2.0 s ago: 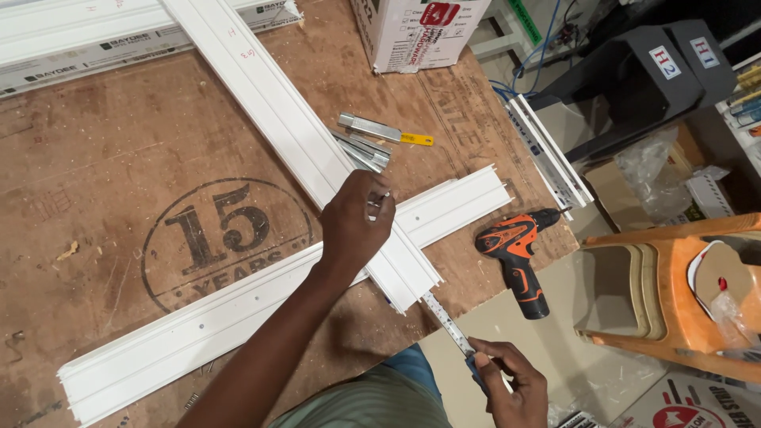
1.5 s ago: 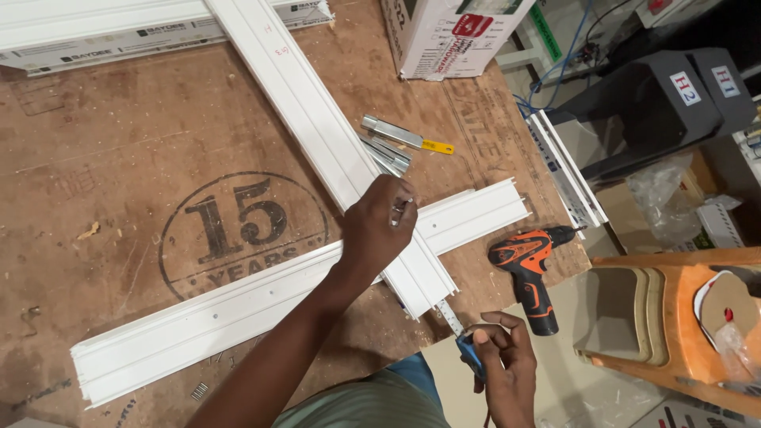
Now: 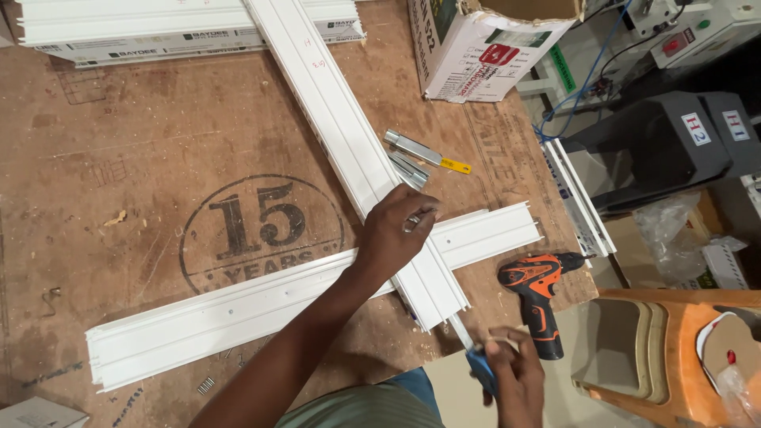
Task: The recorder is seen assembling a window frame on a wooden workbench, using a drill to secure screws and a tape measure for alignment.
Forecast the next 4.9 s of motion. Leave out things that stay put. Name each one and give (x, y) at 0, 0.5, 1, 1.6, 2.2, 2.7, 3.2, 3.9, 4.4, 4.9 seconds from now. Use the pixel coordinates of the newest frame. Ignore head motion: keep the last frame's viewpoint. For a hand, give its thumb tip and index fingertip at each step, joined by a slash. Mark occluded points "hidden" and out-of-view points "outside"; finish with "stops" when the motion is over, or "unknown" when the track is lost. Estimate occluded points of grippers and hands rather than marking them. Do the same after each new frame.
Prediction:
blue and yellow tape measure: (484, 366) (554, 425) (471, 337) (460, 330) (461, 331) (506, 275) (473, 224) (465, 230) stops
orange and black cordless drill: (535, 283) (535, 283) (535, 283) (535, 283) (535, 283) (535, 283) (535, 283) (536, 274) (560, 232) (471, 191)
handful of small screws: (414, 220) (395, 213) (373, 220) (367, 215) hidden hidden hidden hidden hidden hidden
left hand: (432, 216)/(435, 203) (421, 211)/(421, 201) (388, 221)/(394, 202) (387, 212)/(391, 198) (394, 215)/(397, 199) (393, 217)/(399, 195) (394, 214)/(398, 195) (394, 214)/(399, 186) (393, 214)/(396, 175) (390, 213)/(398, 174)
right hand: (491, 342)/(495, 333) (572, 408)/(565, 406) (482, 319)/(491, 304) (476, 312)/(485, 297) (477, 313)/(485, 299) (501, 270)/(530, 258) (455, 232)/(490, 197) (519, 293)/(570, 259) (543, 252)/(577, 235) (464, 234)/(455, 181)

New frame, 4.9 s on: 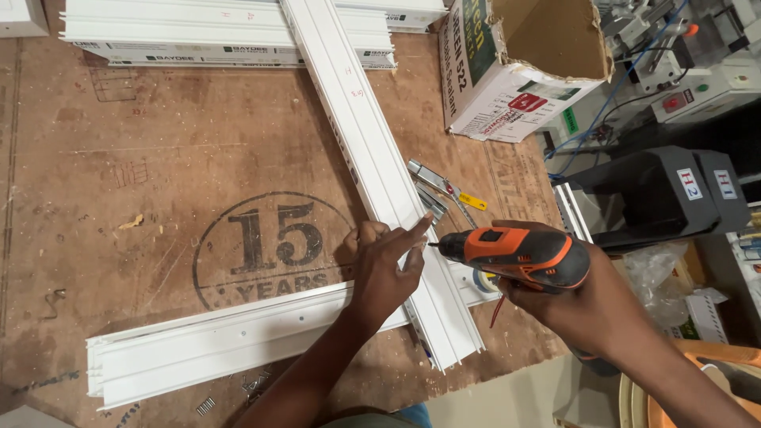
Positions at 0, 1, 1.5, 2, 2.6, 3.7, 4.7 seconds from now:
orange and black cordless drill: (526, 256) (512, 221) (537, 228) (582, 228) (592, 229) (545, 225) (494, 272)
left hand: (418, 249)/(432, 213) (413, 248)/(425, 209) (436, 214)/(434, 182) (529, 227)/(553, 167) (533, 229)/(554, 178) (515, 229)/(534, 179) (394, 283)/(388, 221)
right hand: (502, 288)/(495, 232) (480, 257)/(466, 219) (483, 261)/(466, 219) (483, 266)/(485, 234) (485, 272)/(488, 236) (485, 271)/(487, 248) (483, 271)/(459, 249)

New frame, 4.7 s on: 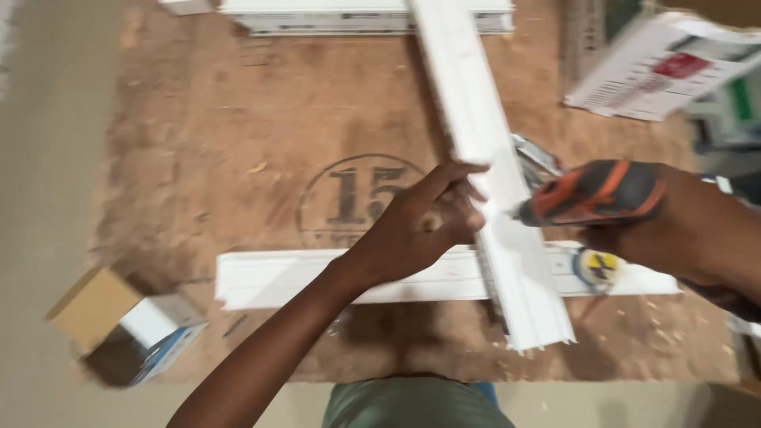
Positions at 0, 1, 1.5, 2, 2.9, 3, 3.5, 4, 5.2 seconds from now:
orange and black cordless drill: (594, 196) (595, 199) (636, 162) (615, 145) (591, 138) (591, 137) (589, 133) (594, 124) (594, 129)
handful of small screws: hidden (330, 331) hidden hidden (468, 179) (467, 181) (466, 182) hidden hidden
left hand: (482, 223)/(483, 168) (339, 325)/(340, 316) (461, 203)/(467, 192) (499, 170)/(506, 121) (471, 177)/(506, 125) (472, 177)/(504, 124) (473, 177)/(504, 125) (636, 102)/(666, 34) (614, 82)/(640, 102)
right hand: (581, 239)/(555, 212) (569, 249)/(545, 213) (594, 214)/(582, 180) (579, 190)/(575, 158) (560, 182)/(559, 151) (560, 181)/(559, 150) (558, 180)/(552, 152) (556, 179)/(564, 155) (556, 178)/(565, 149)

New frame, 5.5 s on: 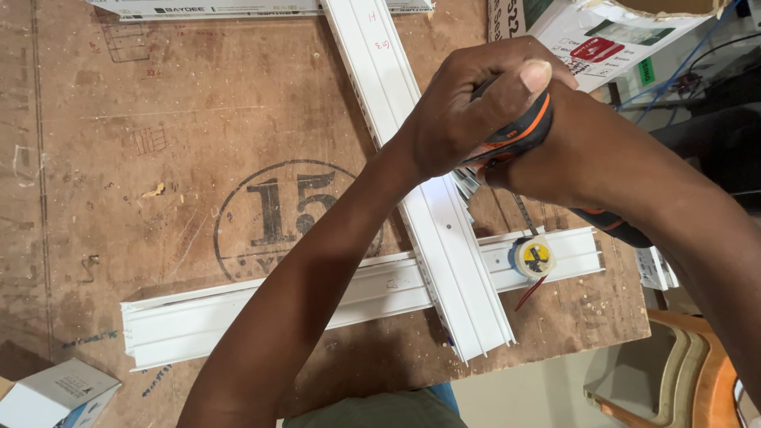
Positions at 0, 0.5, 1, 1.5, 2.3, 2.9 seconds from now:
long white PVC frame profile: (392, 107) (392, 107) (392, 107) (391, 95) (397, 106) (386, 67)
orange and black cordless drill: (517, 127) (519, 129) (518, 134) (526, 137) (604, 252) (582, 241)
left hand: (529, 84)/(564, 90) (533, 90)/(557, 102) (527, 92)/(555, 95) (421, 111)/(405, 82) (415, 144)/(362, 97) (414, 134)/(356, 96)
right hand: (483, 177)/(490, 142) (483, 178)/(494, 150) (480, 176)/(494, 149) (504, 187)/(496, 145) (590, 285)/(613, 221) (563, 280)/(589, 237)

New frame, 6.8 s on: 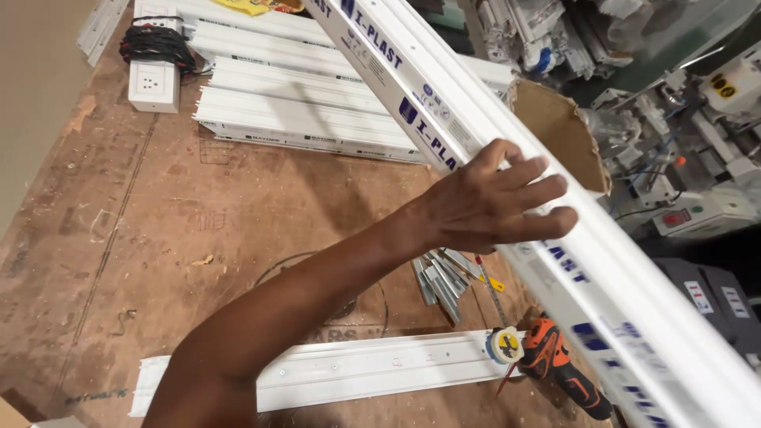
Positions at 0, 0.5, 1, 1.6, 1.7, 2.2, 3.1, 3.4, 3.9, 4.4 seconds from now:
long white PVC frame profile: (517, 178) (393, 204) (384, 197) (386, 225) (387, 226) (391, 240) (392, 253) (398, 250) (376, 234) (376, 234)
handful of small screws: hidden hidden hidden (334, 311) (328, 331) outside outside hidden hidden hidden
left hand: (544, 212)/(564, 212) (408, 240)/(423, 235) (356, 182)/(378, 166) (356, 316)/(348, 290) (348, 334)/(343, 311) (213, 413)/(200, 397) outside outside outside outside

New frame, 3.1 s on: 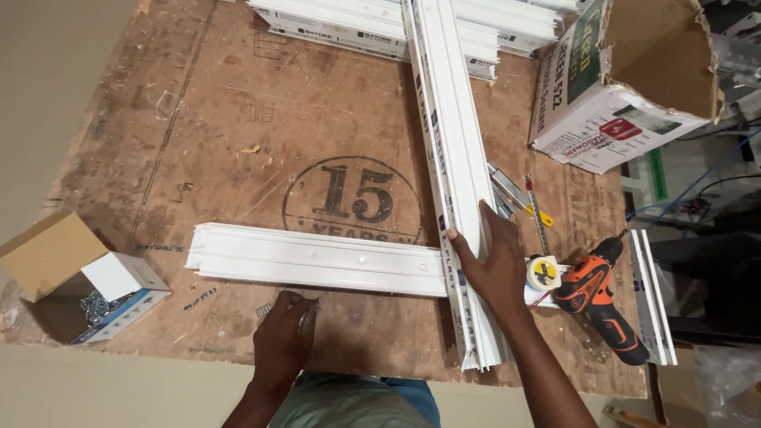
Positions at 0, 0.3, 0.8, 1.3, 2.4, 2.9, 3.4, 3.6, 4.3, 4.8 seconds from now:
metal reinforcement insert: hidden hidden hidden (504, 186) (510, 418) (503, 408) (506, 378) stops
handful of small screws: (302, 322) hidden hidden hidden (536, 280) hidden hidden hidden hidden hidden
left hand: (315, 312)/(315, 305) (311, 312)/(313, 298) (305, 326)/(311, 307) (313, 325)/(322, 308) (547, 275)/(569, 272) (545, 279)/(567, 277) stops
right hand: (449, 235)/(487, 202) (483, 227)/(499, 207) (514, 210)/(523, 186) (520, 206)/(529, 193) outside outside (520, 392)/(521, 376) (514, 392)/(512, 378) (517, 392)/(513, 378) (517, 393)/(516, 385)

